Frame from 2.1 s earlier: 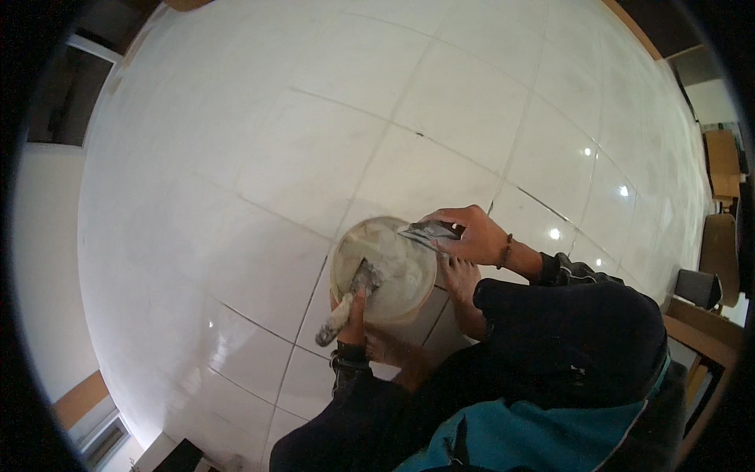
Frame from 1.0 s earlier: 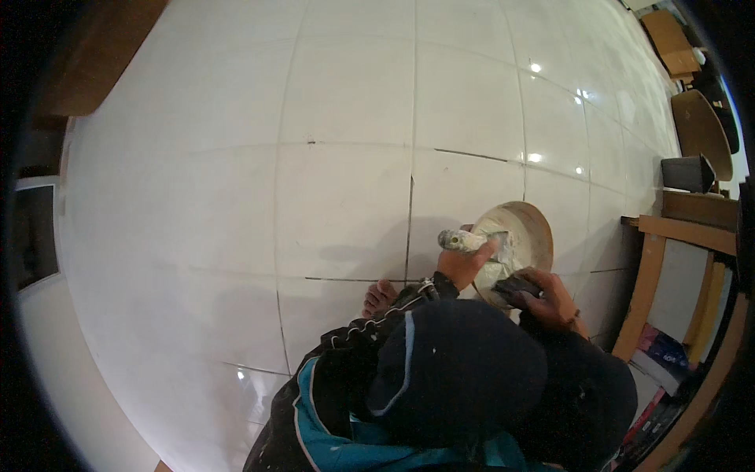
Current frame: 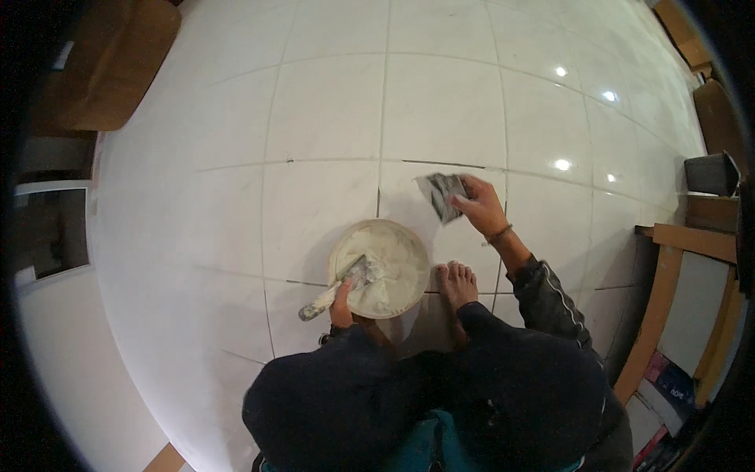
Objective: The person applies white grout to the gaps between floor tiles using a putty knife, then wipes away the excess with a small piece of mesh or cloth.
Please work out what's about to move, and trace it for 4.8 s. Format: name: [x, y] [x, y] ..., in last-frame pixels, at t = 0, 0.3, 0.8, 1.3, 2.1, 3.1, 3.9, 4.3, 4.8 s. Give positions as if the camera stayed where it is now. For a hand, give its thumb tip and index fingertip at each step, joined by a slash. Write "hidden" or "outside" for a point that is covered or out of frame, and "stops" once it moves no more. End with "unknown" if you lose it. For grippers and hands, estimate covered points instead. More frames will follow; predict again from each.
flat grey grout scraper: [442, 196] [425, 157] [403, 153] [468, 153] [479, 163] [479, 166] [505, 154] [461, 169] [529, 168]
left hand: [346, 281]/[352, 273] [348, 287]/[353, 279] [348, 287]/[348, 280] [350, 294]/[344, 282] [344, 296]/[339, 280] [334, 284]/[342, 279] [335, 280]/[345, 275] [347, 295]/[341, 272] [345, 285]/[339, 274]
right hand: [450, 199]/[449, 184] [437, 172]/[419, 159] [419, 151]/[403, 150] [486, 158]/[469, 151] [492, 171]/[480, 169] [495, 177]/[477, 172] [505, 176]/[506, 166] [474, 184]/[467, 171] [534, 186]/[531, 172]

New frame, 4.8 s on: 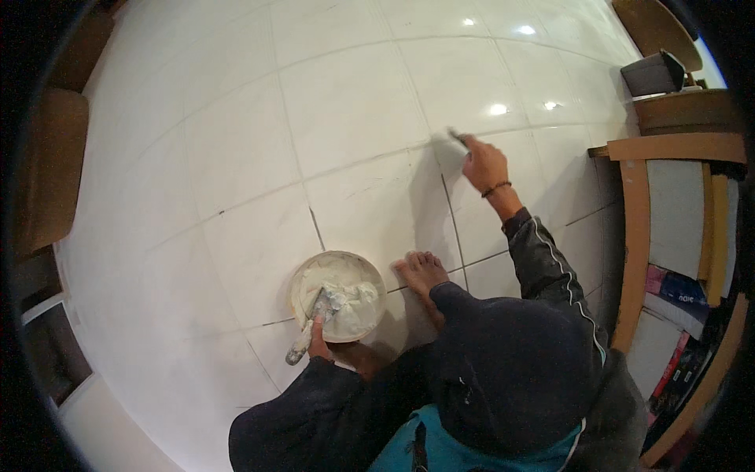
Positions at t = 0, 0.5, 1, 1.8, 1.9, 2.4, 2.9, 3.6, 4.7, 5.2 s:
flat grey grout scraper: [459, 139] [335, 186] [389, 183] [390, 203] [422, 171] [391, 171] [315, 189] [441, 153] [459, 207] [427, 135]
right hand: [470, 155]/[462, 142] [351, 202]/[340, 188] [405, 186]/[388, 181] [410, 205]/[392, 200] [438, 181]/[419, 172] [407, 187]/[401, 174] [338, 189]/[323, 193] [458, 161]/[439, 154] [471, 213]/[457, 203] [433, 152]/[432, 135]

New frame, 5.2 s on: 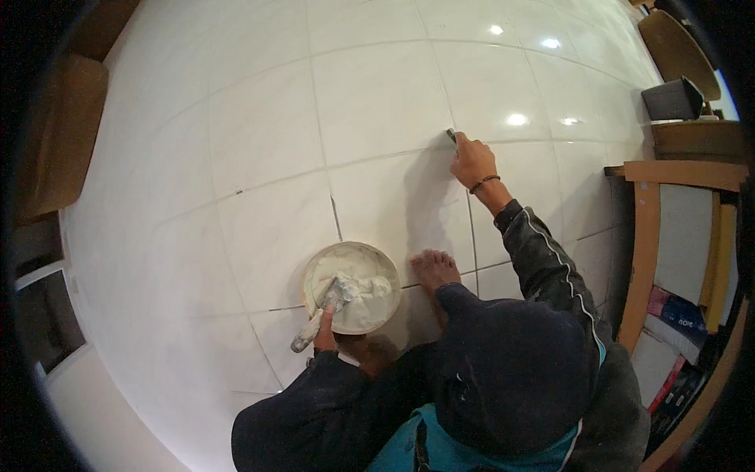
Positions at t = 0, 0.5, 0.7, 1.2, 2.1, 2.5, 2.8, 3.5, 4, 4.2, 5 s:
round tub of white grout: [352, 288] [353, 289] [352, 288] [345, 292] stops
flat grey grout scraper: [453, 138] [346, 155] [335, 170] [473, 187] [531, 180] [563, 158] [560, 158] [558, 162] [561, 163] [554, 167] [558, 177]
left hand: [328, 310]/[327, 302] [325, 310]/[331, 301] [324, 309]/[328, 299] [324, 313]/[328, 302] [318, 313]/[323, 302] [315, 314]/[322, 301] [311, 312]/[325, 301] [317, 312]/[326, 301] [322, 317]/[315, 303] [317, 322]/[314, 303] [321, 321]/[307, 302]
right hand: [457, 155]/[457, 138] [346, 177]/[349, 158] [344, 185]/[342, 172] [477, 184]/[475, 176] [532, 179]/[534, 176] [567, 161]/[569, 148] [567, 160]/[567, 148] [563, 164]/[563, 153] [564, 161]/[569, 152] [558, 166]/[558, 159] [562, 183]/[563, 173]

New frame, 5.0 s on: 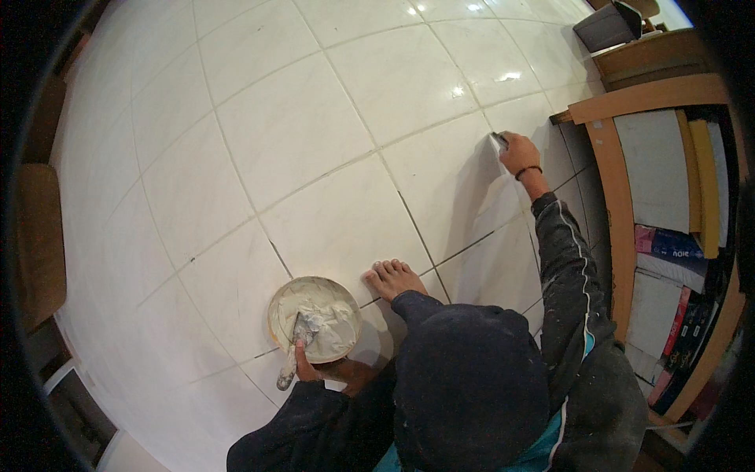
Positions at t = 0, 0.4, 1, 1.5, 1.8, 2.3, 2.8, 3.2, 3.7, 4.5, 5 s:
flat grey grout scraper: [499, 143] [490, 144] [458, 173] [455, 183] [451, 188] [504, 169] [487, 118] [489, 145] [490, 126] [513, 147] [507, 184]
left hand: [304, 352]/[288, 337] [297, 343]/[306, 329] [297, 343]/[306, 328] [295, 343]/[303, 330] [300, 346]/[299, 333] [293, 344]/[304, 332] [292, 345]/[303, 332] [294, 343]/[301, 331] stops
right hand: [505, 149]/[504, 138] [494, 138]/[489, 129] [468, 165]/[464, 152] [467, 180]/[448, 162] [464, 187]/[451, 150] [508, 159]/[505, 155] [489, 127]/[490, 125] [495, 149]/[489, 140] [504, 129]/[489, 123] [518, 152]/[516, 142] [521, 193]/[513, 180]

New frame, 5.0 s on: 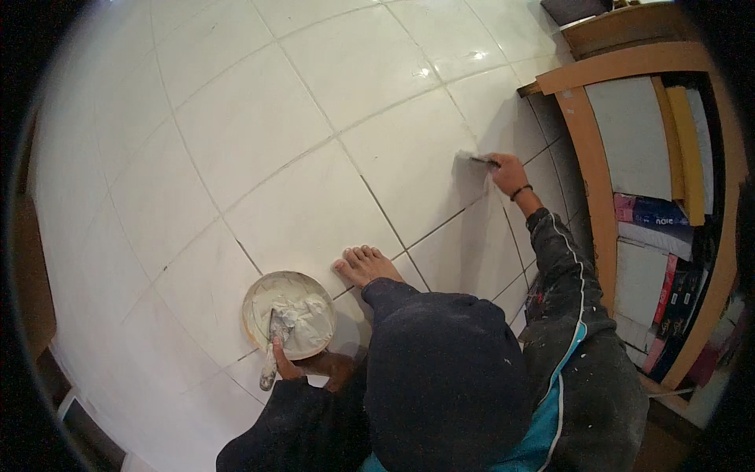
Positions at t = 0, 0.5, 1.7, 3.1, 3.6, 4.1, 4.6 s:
flat grey grout scraper: [477, 159] [465, 113] [525, 174] [489, 196] [461, 220] [467, 213] [494, 203]
left hand: [271, 342]/[278, 332] [283, 346]/[279, 335] [273, 343]/[278, 334] [272, 335]/[275, 330] [270, 335]/[271, 331] [271, 340]/[272, 335] [318, 285]/[317, 281]
right hand: [491, 168]/[482, 155] [480, 118]/[464, 109] [528, 179]/[523, 167] [498, 211]/[491, 196] [473, 234]/[463, 218] [482, 226]/[470, 211] [501, 215]/[495, 197]

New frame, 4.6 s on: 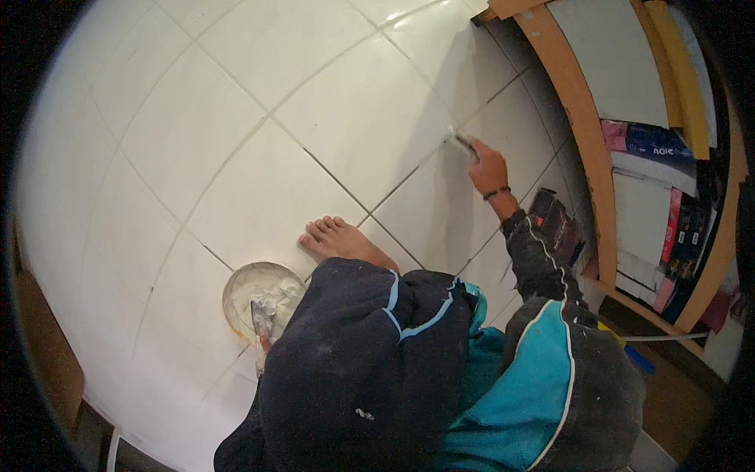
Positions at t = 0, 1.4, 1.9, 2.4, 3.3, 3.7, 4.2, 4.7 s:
flat grey grout scraper: [464, 145] [448, 175] [447, 140] [382, 199] [472, 153] [416, 204] [445, 131] [393, 196]
left hand: [292, 267]/[292, 262] [309, 243]/[309, 229] [310, 235]/[306, 222] [333, 216]/[329, 203] [263, 323]/[263, 312] stops
right hand: [474, 157]/[463, 138] [469, 184]/[450, 170] [459, 159]/[451, 138] [408, 211]/[394, 190] [479, 174]/[473, 157] [431, 222]/[426, 206] [456, 153]/[449, 131] [418, 210]/[402, 192]

